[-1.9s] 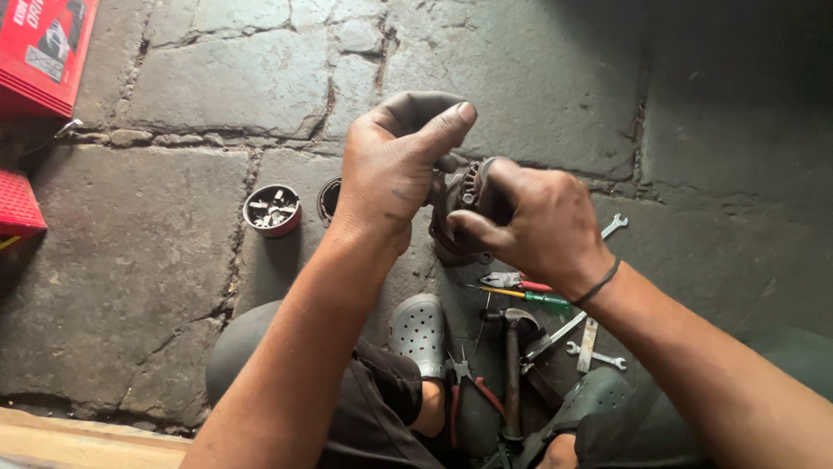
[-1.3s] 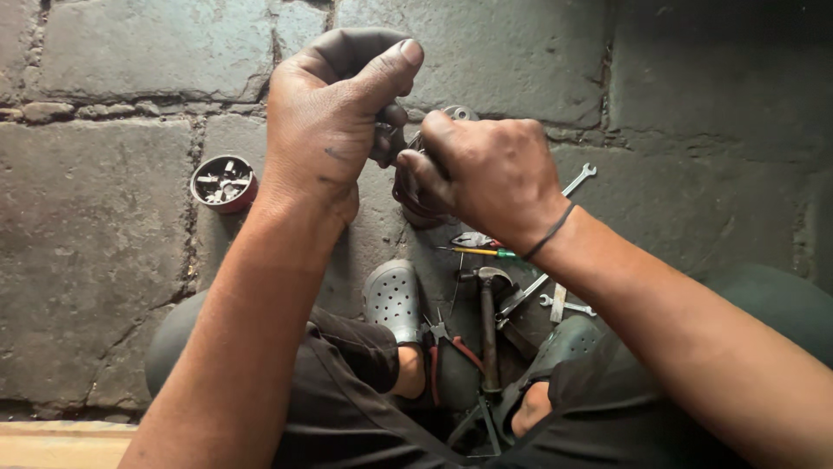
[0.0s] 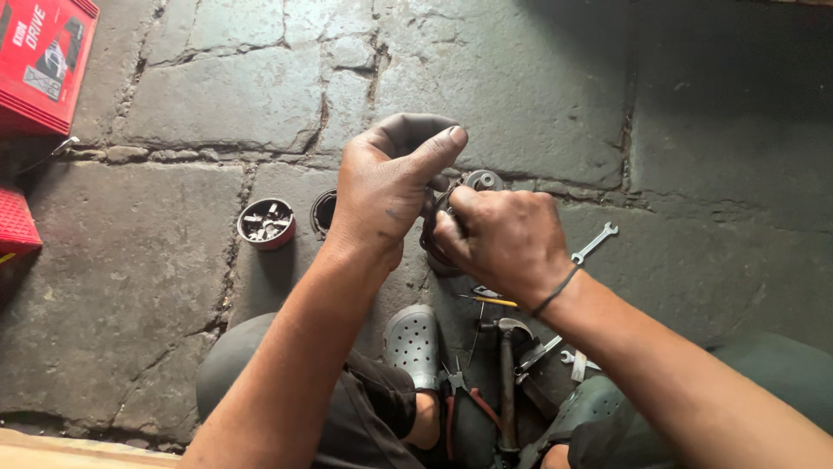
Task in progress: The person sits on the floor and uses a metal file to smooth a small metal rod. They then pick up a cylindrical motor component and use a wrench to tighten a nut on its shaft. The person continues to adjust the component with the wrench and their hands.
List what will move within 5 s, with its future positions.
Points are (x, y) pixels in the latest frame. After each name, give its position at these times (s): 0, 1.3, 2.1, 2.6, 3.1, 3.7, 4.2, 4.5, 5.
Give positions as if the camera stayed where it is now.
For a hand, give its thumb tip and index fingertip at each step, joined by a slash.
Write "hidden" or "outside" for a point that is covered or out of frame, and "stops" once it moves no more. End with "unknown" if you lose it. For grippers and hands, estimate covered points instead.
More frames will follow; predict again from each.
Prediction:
right hand: (438, 214)/(466, 223) (438, 223)/(464, 201) (436, 214)/(462, 207) (437, 220)/(456, 201) (430, 230)/(463, 213) (431, 231)/(469, 216) (445, 224)/(444, 209) (433, 227)/(455, 208) (444, 230)/(443, 203)

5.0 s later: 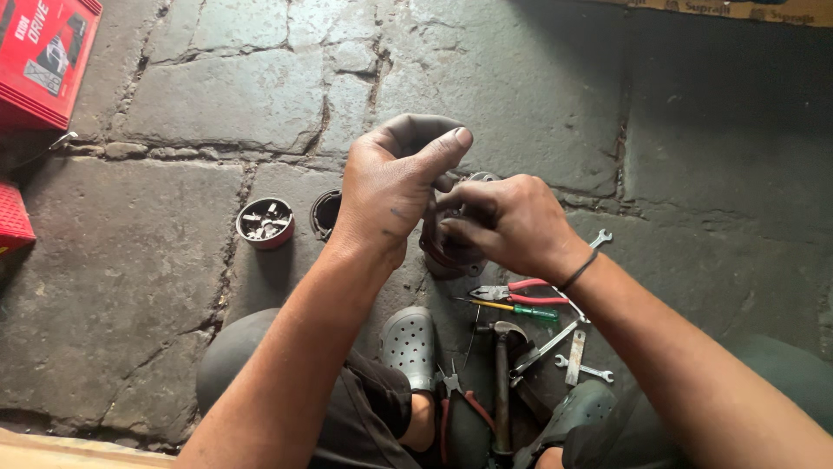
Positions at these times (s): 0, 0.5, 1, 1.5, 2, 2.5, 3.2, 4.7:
right hand: (445, 229)/(444, 202) (434, 223)/(458, 210) (444, 227)/(446, 195) (435, 223)/(455, 210) (448, 225)/(441, 207) (437, 225)/(453, 210) (439, 214)/(454, 198) (534, 168)/(535, 193)

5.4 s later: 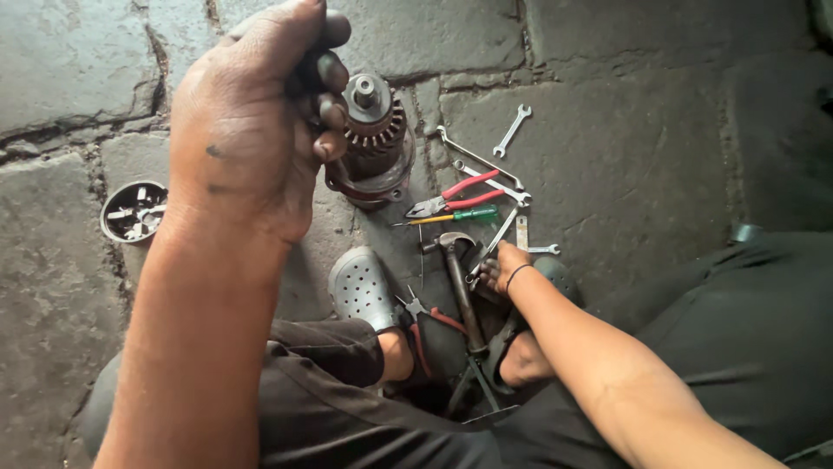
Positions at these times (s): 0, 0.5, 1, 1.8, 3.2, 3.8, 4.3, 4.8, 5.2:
small silver open-end wrench: (536, 249) (536, 249) (532, 228) (530, 204) (301, 210) (297, 146) (290, 163) (268, 193) hidden
long hex-head motor bolt: hidden hidden hidden hidden hidden (328, 137) (328, 144) (322, 147) (316, 153)
left hand: (297, 5)/(326, 31) outside/(329, 30) outside/(336, 34) (306, 15)/(322, 43) (293, 103)/(290, 101) (320, 140)/(311, 130) (316, 147)/(305, 136) (317, 146)/(306, 139) (316, 140)/(313, 129)
right hand: (500, 243)/(497, 249) (501, 247)/(502, 252) (496, 236)/(509, 240) (500, 221)/(539, 221) (420, 108)/(416, 116) (398, 89)/(398, 95) (398, 110)/(397, 104) (406, 132)/(422, 97) (443, 229)/(410, 202)

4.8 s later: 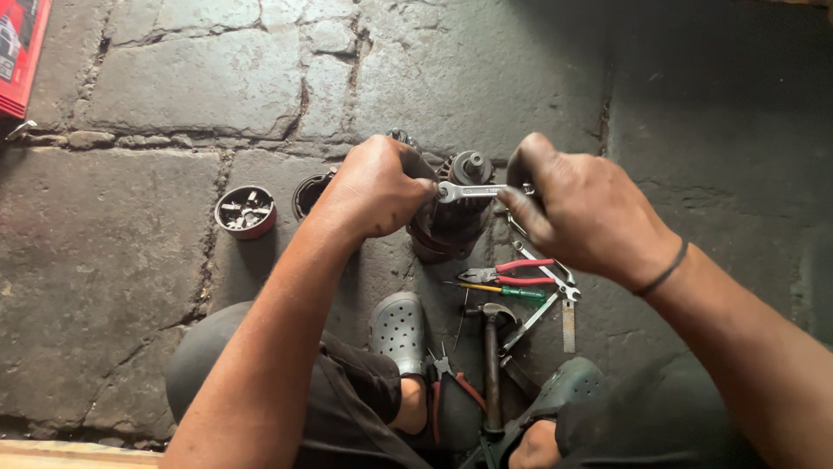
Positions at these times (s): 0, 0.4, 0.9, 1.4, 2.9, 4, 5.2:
small silver open-end wrench: (485, 191) (476, 217) (398, 257) (423, 135) (482, 192) hidden (484, 156)
left hand: (431, 191)/(421, 185) (432, 186)/(429, 179) (411, 134)/(406, 139) (346, 65)/(350, 90) (379, 78)/(376, 102) (361, 88)/(362, 107) (432, 188)/(417, 179)
right hand: (505, 198)/(525, 175) (518, 279)/(497, 249) (396, 263)/(393, 243) (392, 115)/(409, 113) (502, 188)/(502, 186) (380, 194)/(385, 176) (502, 139)/(494, 140)

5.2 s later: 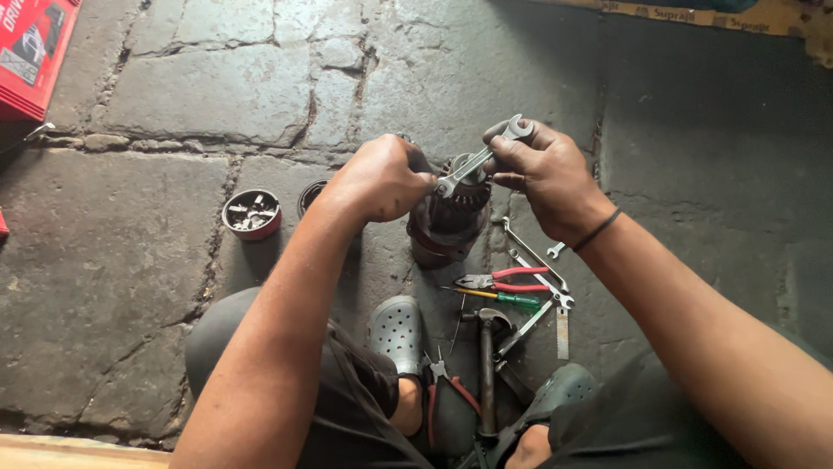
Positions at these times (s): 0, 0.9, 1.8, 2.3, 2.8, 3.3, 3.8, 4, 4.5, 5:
small silver open-end wrench: (480, 156) (380, 211) (487, 157) (477, 216) (481, 187) (484, 159) (437, 231) (436, 233) (402, 230) (421, 189)
left hand: (432, 185)/(418, 178) (402, 106)/(389, 122) (430, 186)/(424, 185) (426, 167)/(422, 164) (353, 66)/(356, 90) (416, 164)/(412, 160) (422, 192)/(421, 183) (436, 200)/(405, 204) (433, 205)/(406, 202) (412, 198)/(417, 174)
right hand: (497, 140)/(490, 141) (386, 215)/(396, 206) (494, 146)/(491, 146) (465, 217)/(460, 204) (389, 184)/(406, 165) (475, 161)/(478, 162) (437, 264)/(426, 236) (436, 263)/(429, 239) (437, 245)/(440, 225) (466, 209)/(462, 194)

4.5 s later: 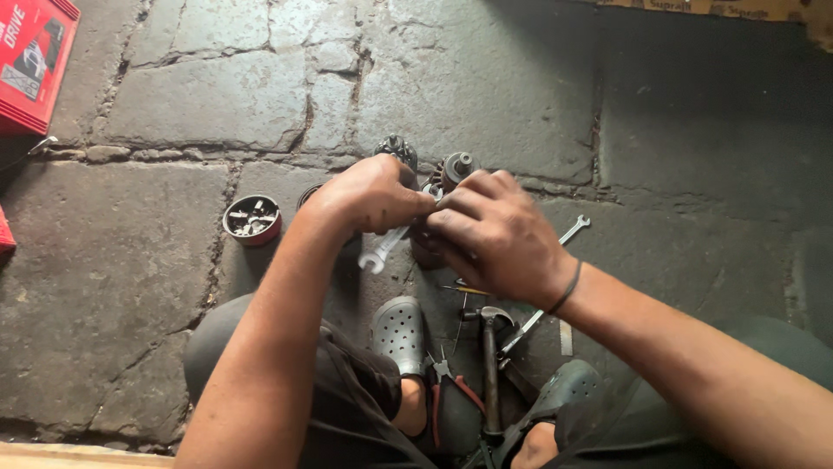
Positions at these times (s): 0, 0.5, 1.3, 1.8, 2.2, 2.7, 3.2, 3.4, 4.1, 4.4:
small silver open-end wrench: (396, 233) (415, 191) (484, 157) (447, 217) (459, 185) (471, 152) (387, 234) (401, 144) (482, 162) (469, 182)
left hand: (427, 207)/(401, 205) (406, 201)/(411, 177) (454, 179)/(455, 145) (406, 143)/(420, 134) (360, 98)/(369, 88) (355, 93)/(364, 84) (350, 84)/(358, 74) (352, 86)/(360, 75) (357, 93)/(366, 82) (354, 92)/(365, 80)
right hand: (430, 247)/(432, 227) (458, 210)/(453, 196) (504, 143)/(507, 120) (446, 229)/(432, 207) (383, 220)/(391, 208) (459, 141)/(471, 147) (399, 231)/(391, 215) (394, 165)/(411, 150) (484, 147)/(481, 154) (468, 179)/(472, 175)

